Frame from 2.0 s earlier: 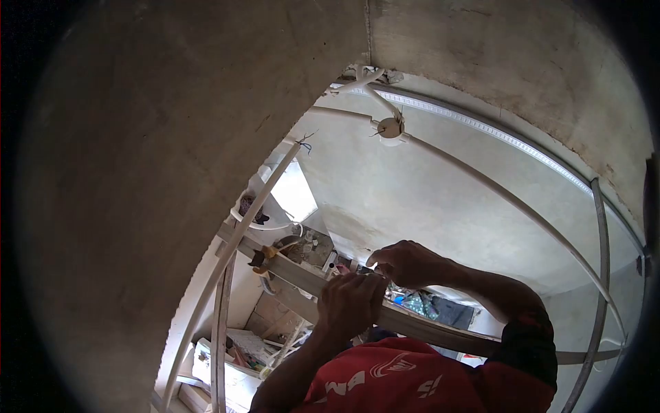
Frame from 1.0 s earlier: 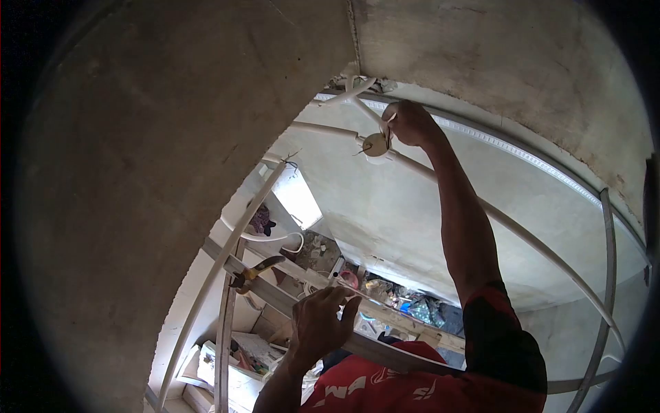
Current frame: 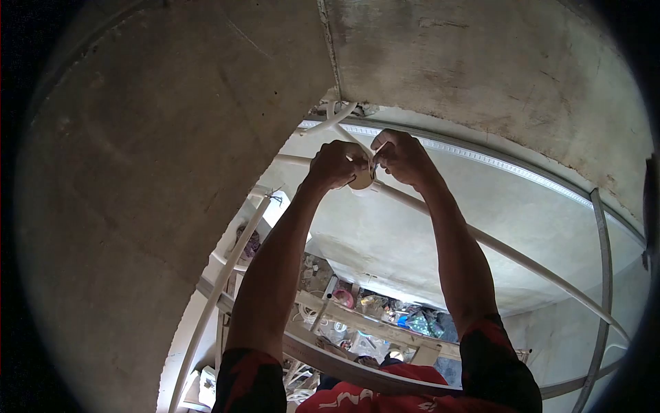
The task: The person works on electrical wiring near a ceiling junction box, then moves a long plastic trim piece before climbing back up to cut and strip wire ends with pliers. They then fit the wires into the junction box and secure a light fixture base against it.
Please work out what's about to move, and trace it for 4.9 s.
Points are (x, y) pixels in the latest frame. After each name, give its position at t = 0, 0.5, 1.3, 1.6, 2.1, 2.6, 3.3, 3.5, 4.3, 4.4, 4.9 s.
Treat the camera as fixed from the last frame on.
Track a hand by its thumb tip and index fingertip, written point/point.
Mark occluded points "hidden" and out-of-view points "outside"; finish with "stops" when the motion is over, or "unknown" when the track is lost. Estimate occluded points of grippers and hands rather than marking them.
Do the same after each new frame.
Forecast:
left hand: (365, 164)/(363, 159) (362, 165)/(355, 164) (356, 166)/(352, 170) (351, 161)/(348, 166) (350, 160)/(346, 165) (356, 181)/(353, 166) (357, 213)/(350, 175) (363, 208)/(353, 175) (364, 202)/(353, 169) (364, 203)/(353, 172) (364, 199)/(354, 176)
right hand: (380, 155)/(377, 148) (359, 155)/(366, 158) (351, 151)/(337, 127) (368, 154)/(352, 149) (376, 166)/(360, 160) (366, 159)/(349, 149) (351, 146)/(360, 156) (353, 148)/(362, 158) (361, 167)/(362, 161) (361, 169)/(362, 164) (369, 171)/(371, 165)

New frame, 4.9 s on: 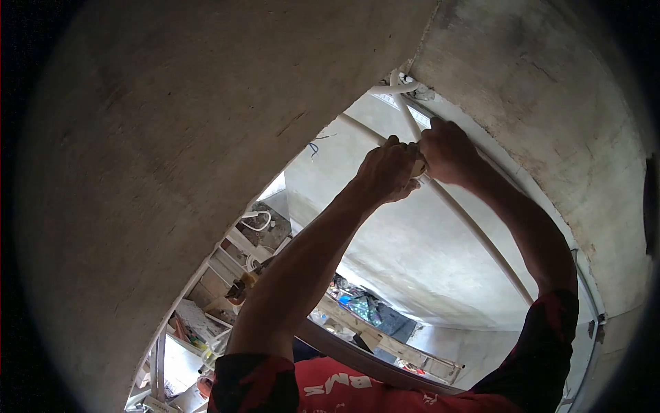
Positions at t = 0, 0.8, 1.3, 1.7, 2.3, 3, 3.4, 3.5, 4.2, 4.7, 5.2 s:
round beige junction box: (418, 164) (404, 166) (403, 165) hidden hidden hidden hidden hidden (412, 166) (409, 163) (411, 156)
left hand: (414, 183)/(412, 156) (400, 141)/(396, 134) (419, 154)/(412, 148) (414, 145)/(413, 145) (408, 134)/(405, 133) (412, 133)/(409, 130) (412, 127)/(410, 123) (416, 131)/(414, 127) (402, 128)/(398, 125) (391, 133)/(397, 147) (393, 133)/(397, 143)
right hand: (428, 158)/(430, 153) (423, 163)/(425, 157) (417, 159)/(421, 151) (411, 155)/(415, 149) (407, 157)/(410, 148) (387, 137)/(390, 137) (405, 141)/(405, 138) (400, 136)/(403, 125) (418, 155)/(426, 155) (418, 149)/(426, 150) (420, 141)/(428, 139)

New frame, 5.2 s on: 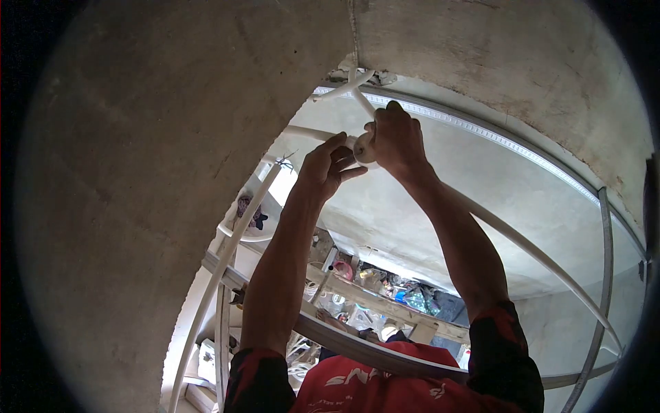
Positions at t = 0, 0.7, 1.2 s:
left hand: (341, 133)/(351, 140) (317, 130)/(332, 131) (317, 125)/(332, 128)

